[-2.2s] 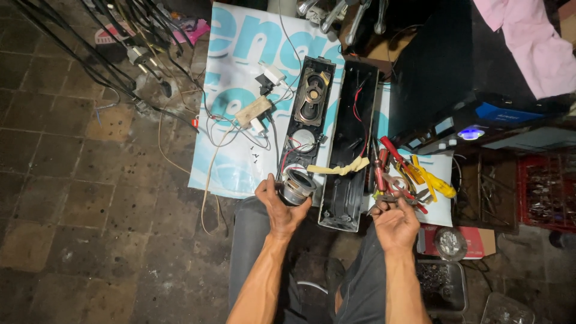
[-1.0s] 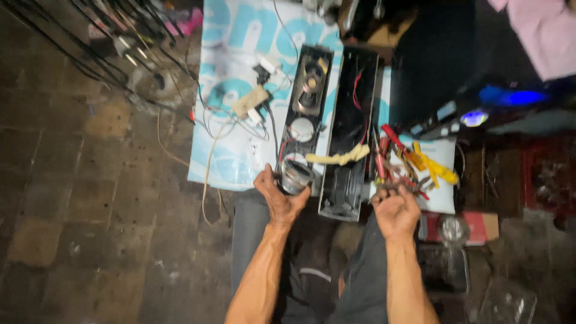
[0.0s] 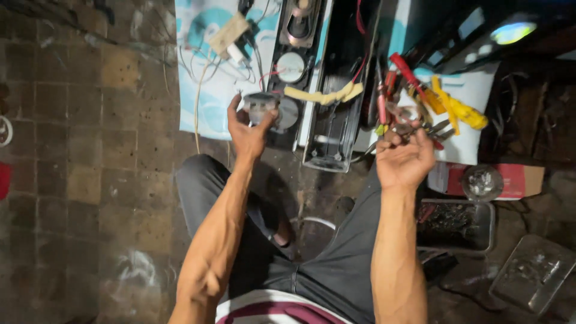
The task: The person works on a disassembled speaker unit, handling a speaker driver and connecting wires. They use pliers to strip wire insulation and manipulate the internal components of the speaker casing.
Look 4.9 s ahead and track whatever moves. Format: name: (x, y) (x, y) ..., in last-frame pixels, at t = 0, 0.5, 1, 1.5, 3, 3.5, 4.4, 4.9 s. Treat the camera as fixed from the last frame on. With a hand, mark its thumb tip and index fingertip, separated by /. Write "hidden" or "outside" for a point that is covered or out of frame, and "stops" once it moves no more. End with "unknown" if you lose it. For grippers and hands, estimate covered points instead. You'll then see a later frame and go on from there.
round black speaker driver: (260, 108) (271, 104) (278, 111) stops
pink cloth: outside outside outside outside (191, 125) outside outside outside
left hand: (274, 113)/(236, 96) (285, 120)/(245, 95) (291, 128)/(251, 100) (260, 157)/(235, 126) (176, 119)/(185, 133) outside (226, 156)/(228, 149) (271, 235)/(273, 223)
right hand: (422, 132)/(415, 129) (405, 126)/(398, 120) (384, 118)/(391, 117) (429, 112)/(431, 105) (366, 201)/(363, 192) (374, 182)/(371, 178) (366, 192)/(366, 185) (445, 139)/(455, 120)

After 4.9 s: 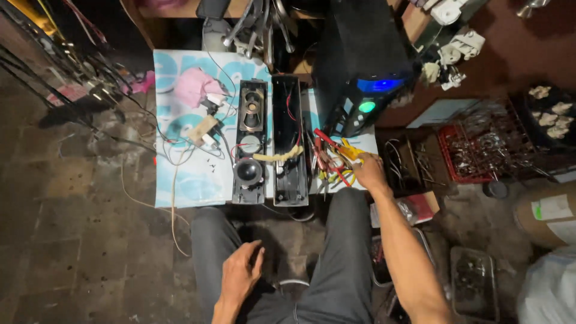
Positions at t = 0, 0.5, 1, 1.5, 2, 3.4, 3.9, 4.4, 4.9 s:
red tape roll: hidden (338, 162) (338, 162) (338, 160) (267, 135) (202, 115) stops
large yellow-handled screwdriver: (355, 154) (365, 154) stops
left hand: (262, 254)/(261, 245) (277, 246)/(277, 238) (281, 249)/(280, 242) (278, 251)/(280, 241) (274, 241)/(274, 236) (303, 234)/(304, 233) (338, 184)/(323, 162) (321, 168)/(314, 160) (346, 181)/(348, 173)
right hand: (359, 167)/(360, 157) (363, 165)/(374, 154) (346, 180)/(350, 179) (340, 171)/(338, 164) (271, 140)/(271, 134) (345, 158)/(355, 148) (352, 174)/(369, 171) (344, 179)/(354, 182) (360, 178)/(362, 181)

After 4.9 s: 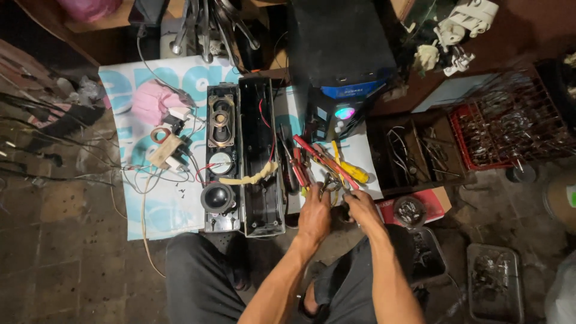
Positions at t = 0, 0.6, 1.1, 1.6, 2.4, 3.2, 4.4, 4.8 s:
large yellow-handled screwdriver: (354, 172) (340, 167) hidden hidden (339, 177) (346, 181) stops
black-handled screwdriver: hidden hidden (290, 157) (292, 163) (293, 165) (299, 167) (245, 215) (251, 227)
thin yellow brush: (336, 153) (350, 158) (343, 160) (330, 162) (334, 163) (328, 168) stops
left hand: (326, 203)/(328, 193) (319, 188)/(304, 174) (296, 176)/(284, 168) (296, 178)/(288, 174) (311, 186)/(291, 176) (301, 170)/(299, 170) (255, 223)/(255, 219) (259, 235)/(260, 228)
right hand: (345, 195)/(350, 195) (343, 173)/(347, 171) (324, 173)/(347, 168) (320, 171)/(338, 173) (333, 202)/(345, 172) (312, 185)/(321, 169) (289, 184)/(290, 180) (289, 177)/(288, 178)

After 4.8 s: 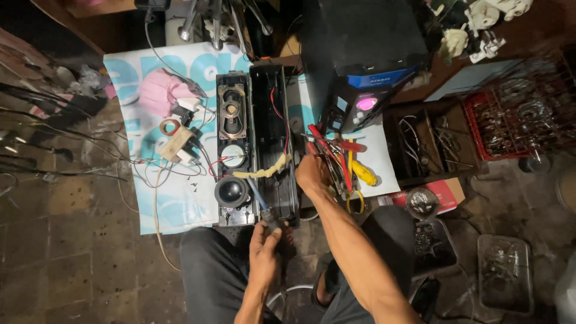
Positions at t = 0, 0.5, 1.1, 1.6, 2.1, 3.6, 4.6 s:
large yellow-handled screwdriver: (364, 173) (364, 173) (364, 173) (357, 167) (382, 183) (390, 260) (391, 217)
black-handled screwdriver: (271, 221) (286, 219) (316, 211) (326, 194) (323, 192) (320, 219) (309, 164)
red-handled combination pliers: (315, 155) (317, 150) (390, 161) (364, 162) (383, 170) (386, 236) (395, 204)
green-handled pliers: (326, 181) (326, 181) (326, 181) (326, 181) (326, 181) (358, 241) (401, 195)
left hand: (279, 230)/(279, 222) (290, 232)/(290, 227) (322, 222)/(319, 222) (343, 199)/(321, 198) (342, 200)/(325, 202) (353, 254)/(339, 242) (326, 185)/(317, 166)
right hand: (305, 169)/(304, 170) (326, 153)/(322, 160) (378, 159)/(381, 163) (353, 180)/(363, 165) (374, 185)/(384, 176) (370, 260)/(375, 231) (384, 199)/(388, 199)

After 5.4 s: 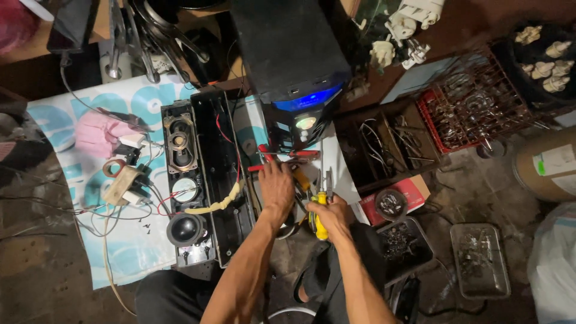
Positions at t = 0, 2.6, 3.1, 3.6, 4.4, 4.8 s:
red-handled combination pliers: (326, 200) (412, 139) stops
green-handled pliers: (321, 197) (423, 148) stops
thin yellow brush: hidden hidden hidden (356, 163) (317, 168) (333, 184)
red-handled wire cutters: (267, 159) (280, 160) stops
right hand: (307, 205)/(321, 202) (357, 170)/(358, 170) (381, 173)/(382, 170) (364, 176)/(363, 171) (315, 175)/(312, 175) (359, 180)/(357, 178)

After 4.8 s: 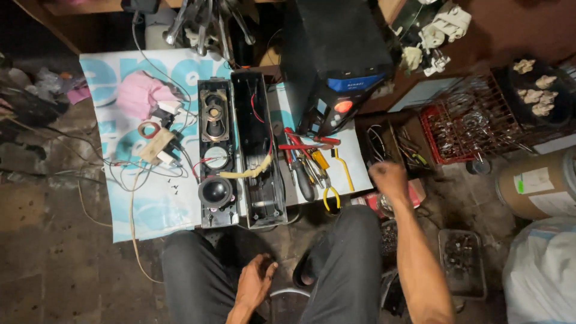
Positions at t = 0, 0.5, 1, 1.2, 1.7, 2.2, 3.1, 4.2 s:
red-handled wire cutters: (296, 143) (297, 144) (303, 154) (304, 148) (304, 148) (300, 154) (291, 142) (304, 145)
left hand: (275, 264)/(271, 258) (276, 264)/(273, 259) (268, 234)/(272, 235) (265, 221)/(272, 223) (255, 222)/(260, 221) (258, 220)/(262, 225) (251, 222)/(256, 223) (259, 236)/(264, 234)
right hand: (373, 169)/(370, 168) (306, 152)/(306, 142) (313, 158)/(315, 159) (290, 171)/(288, 173) (279, 171)/(286, 177) (312, 160)/(316, 152) (286, 155)/(279, 151) (346, 168)/(349, 158)

